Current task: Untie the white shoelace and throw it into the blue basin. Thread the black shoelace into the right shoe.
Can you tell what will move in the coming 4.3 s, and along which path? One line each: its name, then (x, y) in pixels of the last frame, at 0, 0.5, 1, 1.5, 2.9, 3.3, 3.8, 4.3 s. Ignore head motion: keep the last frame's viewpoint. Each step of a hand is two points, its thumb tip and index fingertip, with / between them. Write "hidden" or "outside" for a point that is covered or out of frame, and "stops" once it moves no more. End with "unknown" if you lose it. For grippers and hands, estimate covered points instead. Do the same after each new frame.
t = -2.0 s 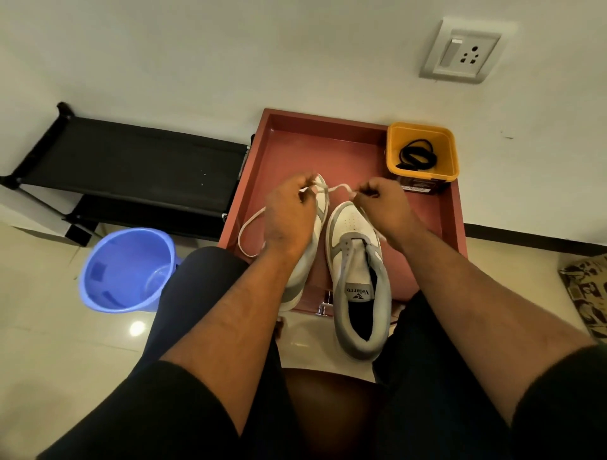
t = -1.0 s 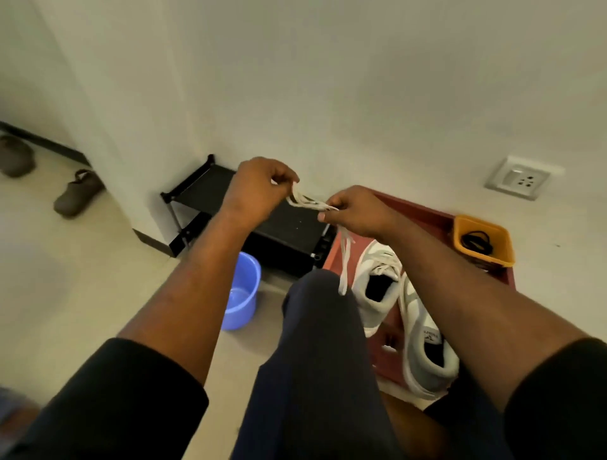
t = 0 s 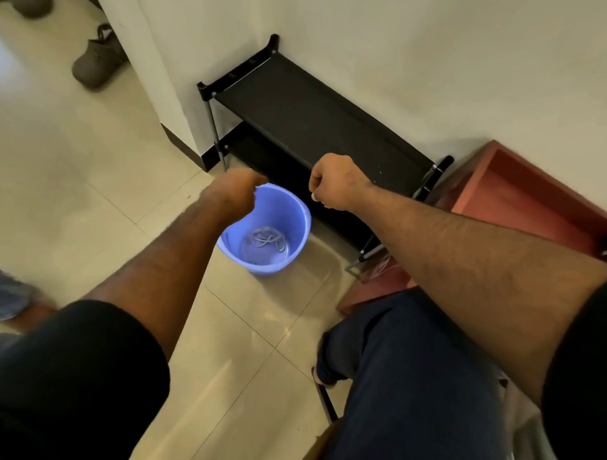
left hand: (245, 195)/(262, 180) (468, 204)/(471, 200) outside outside outside outside outside outside
right hand: (319, 191)/(313, 193) (520, 200)/(507, 194) outside outside outside outside outside outside

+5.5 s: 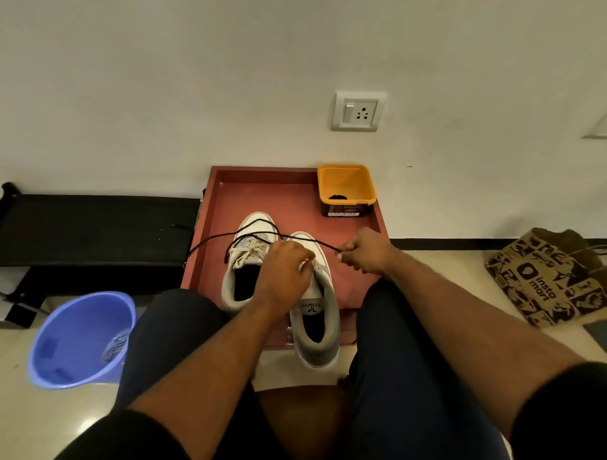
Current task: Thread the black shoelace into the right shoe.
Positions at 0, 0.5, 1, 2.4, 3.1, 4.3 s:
black shoelace: (270, 233) (267, 232) (266, 233) (266, 238) (260, 238) (298, 215)
white and grey sneaker: (314, 302) (313, 303) (311, 304) (312, 305) (307, 292) (305, 269)
left hand: (311, 261)/(313, 257) (306, 268)/(308, 272) (310, 265)/(310, 266) (323, 298)/(318, 308) (325, 349)/(313, 327) (308, 314)/(314, 287)
right hand: (340, 257)/(345, 266) (330, 258)/(326, 252) (321, 261)/(322, 254) (318, 274)/(310, 269) (312, 269)/(310, 266) (327, 280)/(329, 276)

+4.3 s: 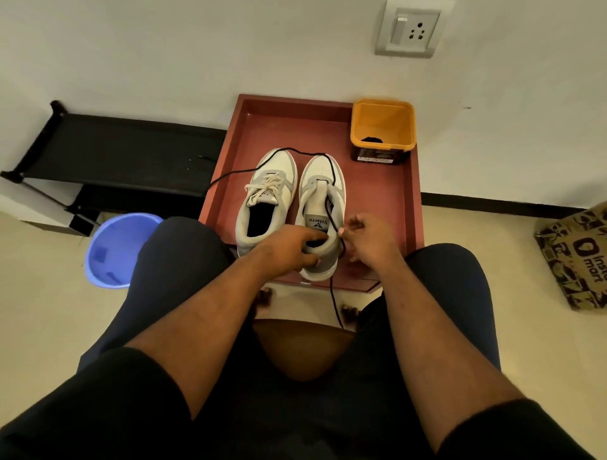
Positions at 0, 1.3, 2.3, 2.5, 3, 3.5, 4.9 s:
black shoelace: (318, 155) (318, 164) (317, 171) (316, 169) (326, 182) (322, 186) (302, 163)
white and grey sneaker: (321, 213) (318, 218) (318, 217) (317, 215) (329, 229) (332, 233) (332, 233)
left hand: (316, 258)/(326, 233) (316, 259)/(324, 237) (318, 258)/(324, 236) (322, 237)/(325, 224) (290, 188)/(286, 170) (356, 147)/(359, 139) (326, 218)/(327, 223)
right hand: (340, 228)/(343, 224) (344, 248)/(346, 253) (341, 256)/(342, 261) (342, 220)/(342, 215) (344, 236)/(343, 221) (342, 196)/(332, 194) (325, 221)/(320, 219)

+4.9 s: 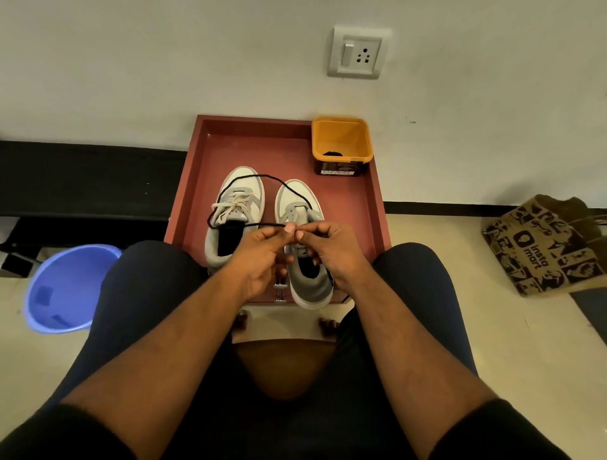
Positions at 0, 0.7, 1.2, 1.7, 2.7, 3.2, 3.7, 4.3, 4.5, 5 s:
black shoelace: (270, 177) (259, 175) (253, 175) (257, 176) (263, 176) (264, 176) (261, 175) (258, 175) (260, 178) (276, 187)
left hand: (298, 230)/(300, 235) (296, 223)/(297, 226) (274, 195)/(274, 197) (282, 205)/(283, 207) (281, 205)/(282, 205) (284, 203)/(288, 210) (291, 208)/(294, 214) (289, 241)/(286, 244) (282, 246)/(280, 249) (297, 257)/(287, 268)
right hand: (298, 233)/(292, 231) (299, 228)/(296, 221) (298, 205)/(299, 198) (294, 218)/(293, 209) (294, 217)/(292, 210) (295, 216)/(291, 211) (299, 213)/(295, 213) (295, 231)/(291, 234) (283, 290)/(280, 295) (310, 286)/(299, 273)

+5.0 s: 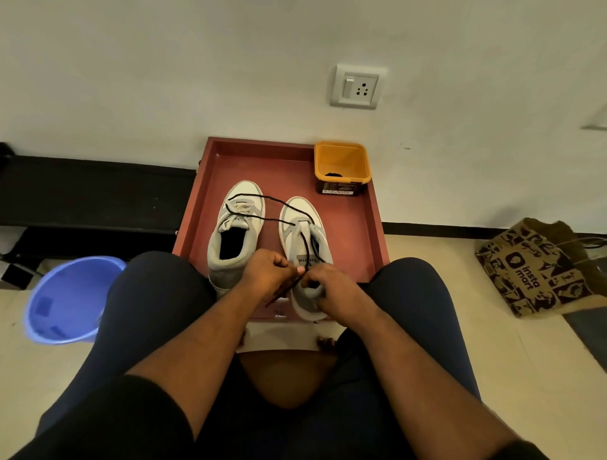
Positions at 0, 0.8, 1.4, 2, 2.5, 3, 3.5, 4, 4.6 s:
black shoelace: (283, 203) (291, 201) (291, 201) (299, 205) (302, 209) (301, 219) (301, 223) (302, 225) (305, 220)
white and grey sneaker: (305, 254) (310, 242) (310, 240) (308, 239) (309, 239) (309, 239) (309, 248) stops
left hand: (300, 269)/(291, 280) (285, 267)/(282, 250) (287, 287)/(282, 292) (284, 267)/(284, 261) (286, 278)/(286, 267) (282, 295)/(279, 294) (283, 297)/(281, 301) (273, 293)/(270, 296) (291, 264)/(292, 268)
right hand: (314, 296)/(302, 284) (308, 278)/(302, 271) (309, 276)/(302, 264) (309, 275)/(297, 260) (309, 275)/(297, 261) (311, 276)/(299, 264) (318, 283)/(306, 275) (312, 285)/(303, 274) (328, 257)/(329, 261)

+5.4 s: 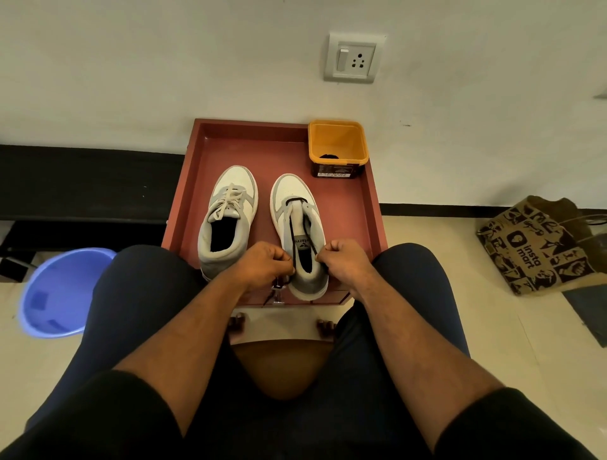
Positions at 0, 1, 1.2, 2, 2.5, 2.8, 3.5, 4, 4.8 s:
black shoelace: (297, 211) (300, 224) (304, 237) (295, 234) (302, 229) (314, 223) (312, 220) (298, 217) (305, 218)
left hand: (290, 270)/(289, 276) (284, 208)/(285, 196) (291, 198)/(297, 196) (286, 229)/(279, 242) (298, 230)/(301, 220) (288, 220)/(287, 208) (300, 219)/(308, 200) (281, 204)/(275, 168) (305, 222)/(311, 215)
right hand: (317, 256)/(318, 260) (317, 214)/(316, 218) (318, 217)/(318, 224) (304, 247)/(305, 244) (300, 232)/(300, 235) (333, 229)/(333, 231) (320, 219)/(320, 221) (318, 218)/(317, 217) (312, 213)/(312, 219)

